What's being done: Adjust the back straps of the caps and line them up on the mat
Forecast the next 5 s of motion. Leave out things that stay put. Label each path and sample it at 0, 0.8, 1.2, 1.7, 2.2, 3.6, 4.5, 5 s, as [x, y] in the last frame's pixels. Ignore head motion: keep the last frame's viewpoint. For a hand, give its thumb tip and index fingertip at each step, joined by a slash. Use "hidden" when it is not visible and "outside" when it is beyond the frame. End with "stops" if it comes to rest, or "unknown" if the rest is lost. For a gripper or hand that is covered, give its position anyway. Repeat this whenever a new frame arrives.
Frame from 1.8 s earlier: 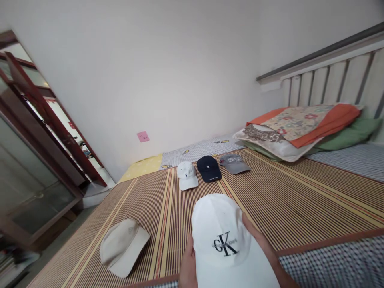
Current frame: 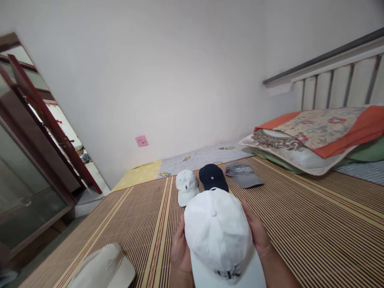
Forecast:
white cap with cK logo: [221, 240] [218, 242] [225, 246] [226, 248] [228, 257] [221, 255] stops
left hand: [187, 216]/[201, 210] [176, 228]/[179, 213] [184, 229]/[188, 230] [184, 219]/[192, 210] [177, 230]/[182, 224] [196, 233]/[196, 244] [208, 241]/[210, 247] [208, 244]/[210, 248]

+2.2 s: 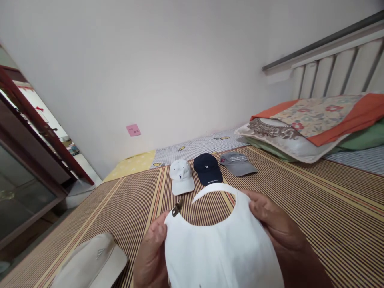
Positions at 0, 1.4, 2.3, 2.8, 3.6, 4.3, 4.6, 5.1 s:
white cap with cK logo: [221, 246] [213, 243] [214, 240] [214, 240] [215, 239] [215, 242] stops
left hand: [166, 220]/[172, 214] [188, 222]/[187, 233] [200, 230]/[202, 235] [200, 233]/[202, 236] [199, 233]/[197, 238] [200, 232]/[200, 238] [200, 233]/[200, 240] [200, 230]/[199, 242]
right hand: [243, 201]/[230, 198] [219, 225]/[216, 222] [215, 215]/[212, 210] [215, 224]/[209, 219] [221, 228]/[217, 230] [211, 227]/[209, 234] [211, 229]/[209, 236] [212, 230]/[211, 238]

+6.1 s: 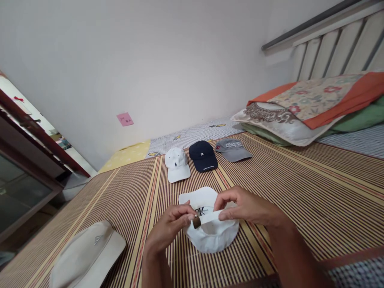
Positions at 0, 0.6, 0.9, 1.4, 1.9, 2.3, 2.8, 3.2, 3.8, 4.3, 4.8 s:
left hand: [196, 215]/[196, 226] [200, 215]/[199, 225] [200, 215]/[198, 224] [199, 215]/[198, 224] [198, 214]/[196, 222] [196, 213]/[195, 222] [196, 213]/[192, 222] [195, 212]/[191, 222] [180, 204]/[189, 212] [190, 221]/[184, 224] [189, 216]/[182, 220]
right hand: [219, 219]/[217, 216] [211, 210]/[209, 212] [224, 208]/[220, 208] [217, 216]/[218, 217] [214, 215]/[217, 218] [215, 218]/[216, 219] [212, 217]/[215, 221] [212, 204]/[210, 206] [216, 212]/[213, 208] [216, 211]/[214, 208] [215, 206]/[213, 206]

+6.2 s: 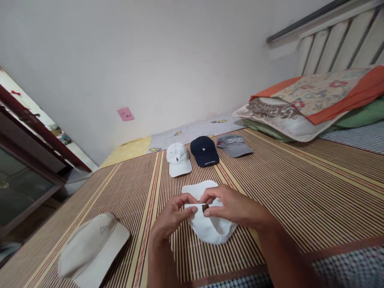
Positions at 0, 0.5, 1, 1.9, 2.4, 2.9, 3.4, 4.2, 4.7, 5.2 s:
white cap with cK logo: [211, 219] [211, 219] [210, 218] [206, 216] [212, 236] [214, 244] [203, 240] [216, 213] [221, 212] [223, 212]
left hand: [199, 208]/[197, 210] [201, 207]/[198, 208] [200, 206]/[198, 209] [183, 205]/[182, 207] [179, 210]/[180, 211] [170, 211]/[174, 214] [160, 199]/[163, 199] [179, 183]/[188, 170] [178, 181]/[190, 171] [182, 180]/[196, 174]
right hand: [206, 214]/[201, 210] [205, 212]/[207, 212] [203, 209]/[206, 210] [214, 192]/[217, 203] [229, 207]/[228, 210] [234, 200]/[230, 205] [238, 205]/[225, 212] [245, 167]/[217, 170] [239, 162]/[217, 166] [236, 172]/[211, 172]

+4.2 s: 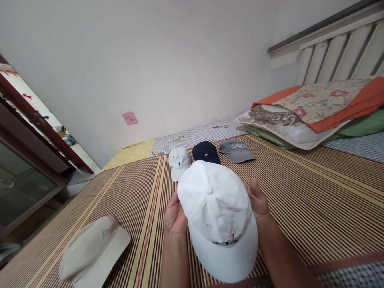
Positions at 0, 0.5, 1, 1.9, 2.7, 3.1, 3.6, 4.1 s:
white cap with cK logo: [218, 219] [223, 218] [226, 219] [213, 213] [216, 209] [216, 207] [217, 210] [218, 212]
left hand: [181, 188]/[191, 176] [180, 186]/[193, 177] [185, 185]/[199, 180] [177, 188]/[193, 182] [177, 188]/[187, 181] [181, 189]/[188, 184] [180, 187]/[190, 180] [181, 185]/[195, 176]
right hand: [247, 175]/[219, 177] [241, 169]/[220, 172] [238, 179]/[213, 178] [223, 174]/[206, 175] [227, 173]/[211, 171] [231, 173]/[214, 171] [230, 173]/[213, 171] [233, 174]/[215, 170]

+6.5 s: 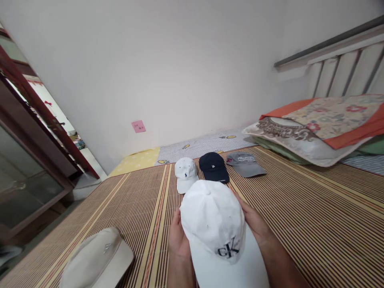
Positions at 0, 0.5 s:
white cap with cK logo: [221, 235] [229, 230]
left hand: [184, 205]/[194, 200] [196, 204]/[209, 199]
right hand: [228, 194]/[215, 191] [241, 189]/[225, 185]

